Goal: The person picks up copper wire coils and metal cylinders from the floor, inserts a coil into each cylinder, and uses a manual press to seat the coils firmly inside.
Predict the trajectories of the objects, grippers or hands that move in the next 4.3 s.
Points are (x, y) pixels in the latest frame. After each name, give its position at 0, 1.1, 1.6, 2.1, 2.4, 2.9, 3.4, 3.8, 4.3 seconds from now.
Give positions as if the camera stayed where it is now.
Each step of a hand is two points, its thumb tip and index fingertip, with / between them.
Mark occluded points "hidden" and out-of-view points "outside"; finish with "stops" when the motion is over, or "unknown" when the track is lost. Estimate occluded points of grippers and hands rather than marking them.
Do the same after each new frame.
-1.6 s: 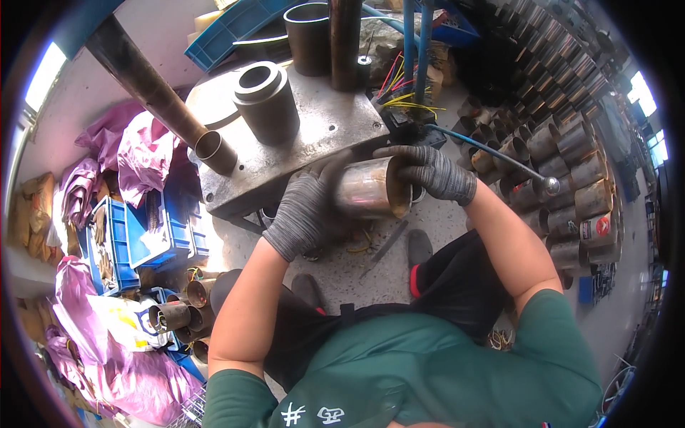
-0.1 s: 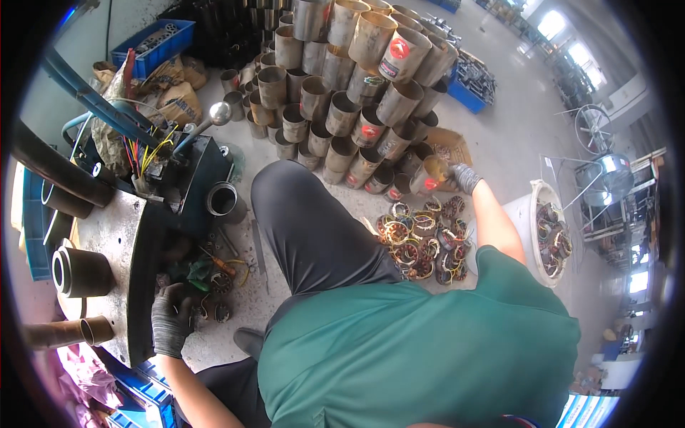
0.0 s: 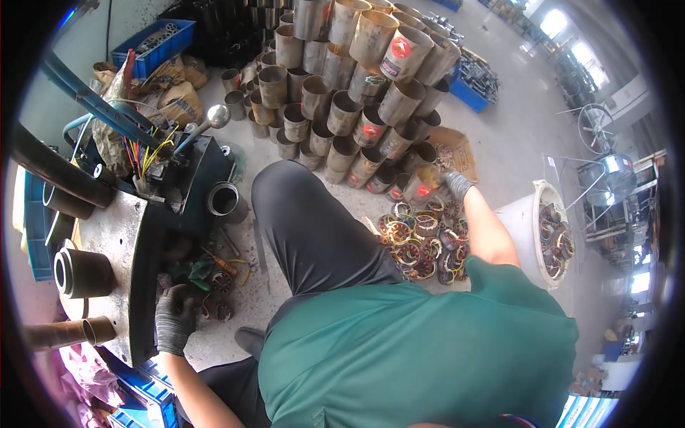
wide thick steel sleeve: (87, 274) (87, 274) (83, 283) (89, 269) (97, 252) (123, 221) (125, 210) (116, 235) (94, 283)
left hand: (191, 303)/(186, 291) (168, 285)/(159, 272) (110, 286)/(105, 286) (97, 269)/(95, 268) (88, 262)/(90, 263) (110, 240)/(102, 234) (103, 279)/(94, 269) (123, 323)/(109, 310) (115, 293)/(97, 287)
right hand: (436, 179)/(436, 185) (286, 159)/(283, 155) (90, 269)/(82, 268) (81, 268)/(61, 263) (102, 253)/(66, 242) (132, 191)/(113, 183) (135, 181)/(122, 169) (107, 201)/(102, 187) (108, 229)/(105, 224)

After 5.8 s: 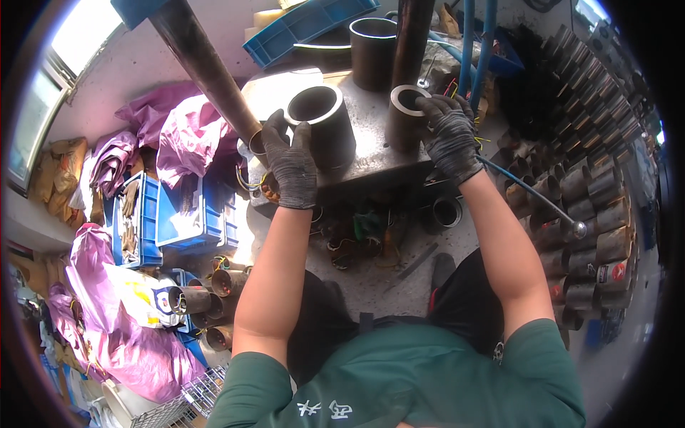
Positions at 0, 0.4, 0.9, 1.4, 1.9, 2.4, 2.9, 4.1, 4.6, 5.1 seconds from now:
wide thick steel sleeve: (321, 126) (338, 125) (336, 100) stops
copper wire coil: (270, 187) (270, 187) (270, 187) (281, 181) (349, 176) (376, 192) (413, 208) (493, 368) hidden hidden
left hand: (306, 123)/(285, 111) (361, 160)/(352, 151) (370, 141)/(364, 126) (291, 186)/(283, 182) (335, 173)/(344, 171) (364, 199)/(373, 182) (386, 221)/(394, 210) (280, 120)/(282, 110) (276, 119)/(277, 107) (274, 119)/(275, 114)
right hand: (428, 124)/(422, 97) (443, 137)/(441, 128) (449, 185)/(439, 175) (427, 215)/(415, 196) (416, 201)/(408, 189) (424, 181)/(412, 189) (424, 202)/(418, 189) (492, 367)/(494, 365) (507, 400)/(501, 402) (501, 402)/(494, 405)

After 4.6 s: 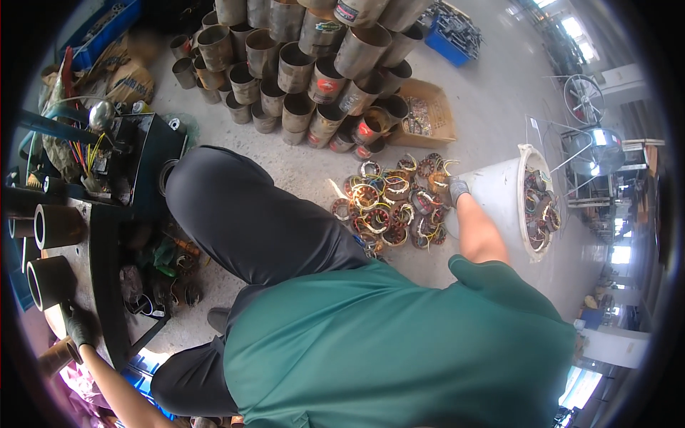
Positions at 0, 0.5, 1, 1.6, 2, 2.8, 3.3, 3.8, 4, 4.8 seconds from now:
metal cylinder with wired coil inside: outside outside outside outside outside outside outside outside outside (84, 337)
left hand: (71, 306)/(63, 299) (71, 307)/(68, 303) (81, 308)/(83, 305) (103, 325)/(103, 324) (92, 341)/(89, 344) (103, 395)/(104, 395) (203, 416)/(204, 425) (204, 424)/outside (193, 424)/outside (85, 340)/(82, 295)
right hand: (438, 180)/(435, 186) (437, 184)/(436, 192) (401, 156)/(408, 154) (269, 142)/(258, 141) (138, 246)/(123, 244) (140, 217)/(143, 214) (152, 217)/(156, 214) (157, 216)/(153, 213) (152, 218)/(147, 216) (90, 292)/(84, 274)

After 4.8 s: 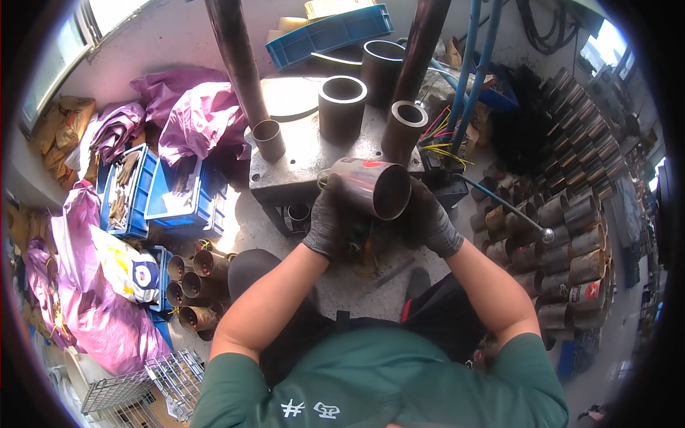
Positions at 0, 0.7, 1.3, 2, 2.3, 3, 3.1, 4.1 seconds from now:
metal cylinder with wired coil inside: (370, 187) (370, 195) (374, 181) (313, 146) (305, 141) (297, 169) (305, 175) (375, 104)
left hand: (336, 173)/(369, 170) (336, 179)/(375, 176) (334, 171)/(369, 178) (328, 164)/(308, 143) (319, 157)/(302, 138) (326, 170)/(325, 152) (332, 170)/(327, 152) (379, 179)/(382, 180)
right hand: (407, 199)/(389, 176) (380, 231)/(401, 167) (378, 224)/(394, 162) (387, 227)/(390, 182) (388, 234)/(384, 193) (393, 237)/(389, 207) (391, 237)/(388, 207) (410, 119)/(436, 81)

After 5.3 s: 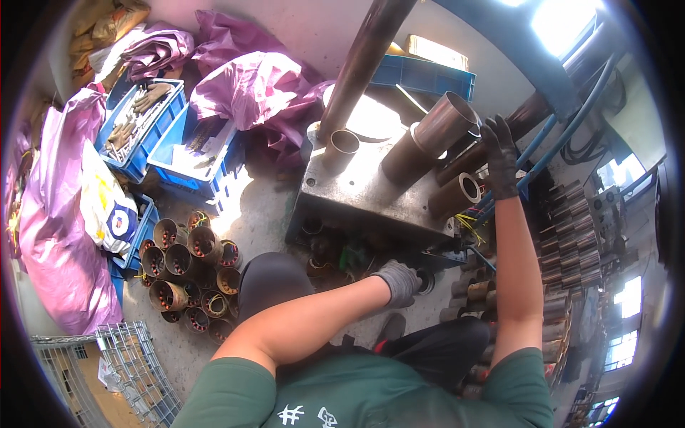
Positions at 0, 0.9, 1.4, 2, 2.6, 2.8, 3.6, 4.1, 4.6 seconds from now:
narrow thick steel sleeve: (455, 196) (470, 188) (481, 183) (478, 93) (468, 89) stops
small thin-walled metal tube: (340, 152) (340, 152) (340, 152) (340, 152) (340, 152) (340, 152) (354, 147) (366, 161) (469, 65)
blue press lever with ball knob: (521, 287) (521, 287) (521, 287) hidden hidden hidden (497, 282) (542, 278) (553, 221)
left hand: (411, 302)/(409, 288) (397, 294)/(397, 282) (404, 301)/(403, 289) (399, 298)/(400, 284) (400, 294)/(400, 281) (403, 291)/(403, 278) (369, 156)/(357, 154) (356, 147)/(370, 147) (471, 63)/(470, 53)
right hand: (480, 132)/(490, 115) (446, 183)/(461, 175) (500, 186)/(510, 171) (489, 86)/(490, 74) (478, 83)/(474, 76) (475, 96)/(474, 85) (530, 296)/(530, 291) (535, 266)/(545, 260) (550, 214)/(550, 212)

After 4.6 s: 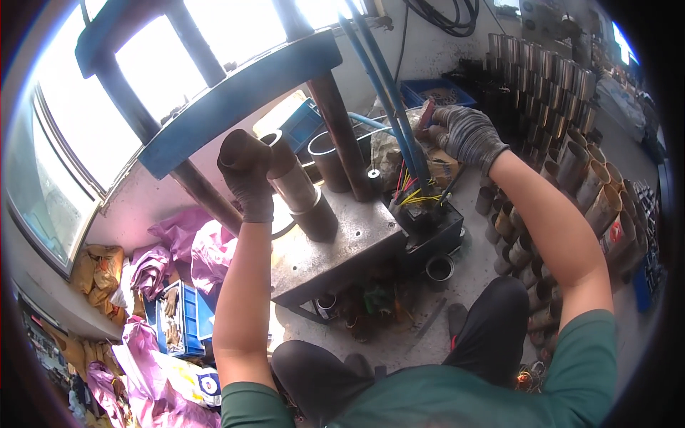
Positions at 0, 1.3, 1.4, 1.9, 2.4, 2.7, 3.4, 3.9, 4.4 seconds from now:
narrow thick steel sleeve: (276, 154) (261, 163) (263, 159) (260, 159) (273, 159) (282, 156) (279, 165) stops
small thin-walled metal tube: (243, 155) (241, 138) (244, 134) (243, 136) (259, 140) (268, 141) (271, 153) (275, 157) (271, 159)
blue press lever with ball knob: (422, 144) (468, 240) (475, 240) (474, 240) (474, 239) (473, 240) (467, 238) (464, 229) (451, 206)
left hand: (243, 152)/(242, 141) (271, 140)/(247, 143) (265, 143)/(244, 142) (265, 145)/(244, 145) (277, 144)/(259, 147) (285, 147)/(269, 146) (293, 155)/(265, 159) (299, 155)/(268, 150) (293, 160)/(264, 160)
right hand: (433, 131)/(437, 126) (479, 285)/(489, 284) (478, 286)/(489, 284) (476, 284)/(486, 284) (482, 282)/(491, 283) (487, 281)/(499, 281) (483, 279)/(496, 279) (486, 263)/(489, 252) (459, 176)/(458, 165)

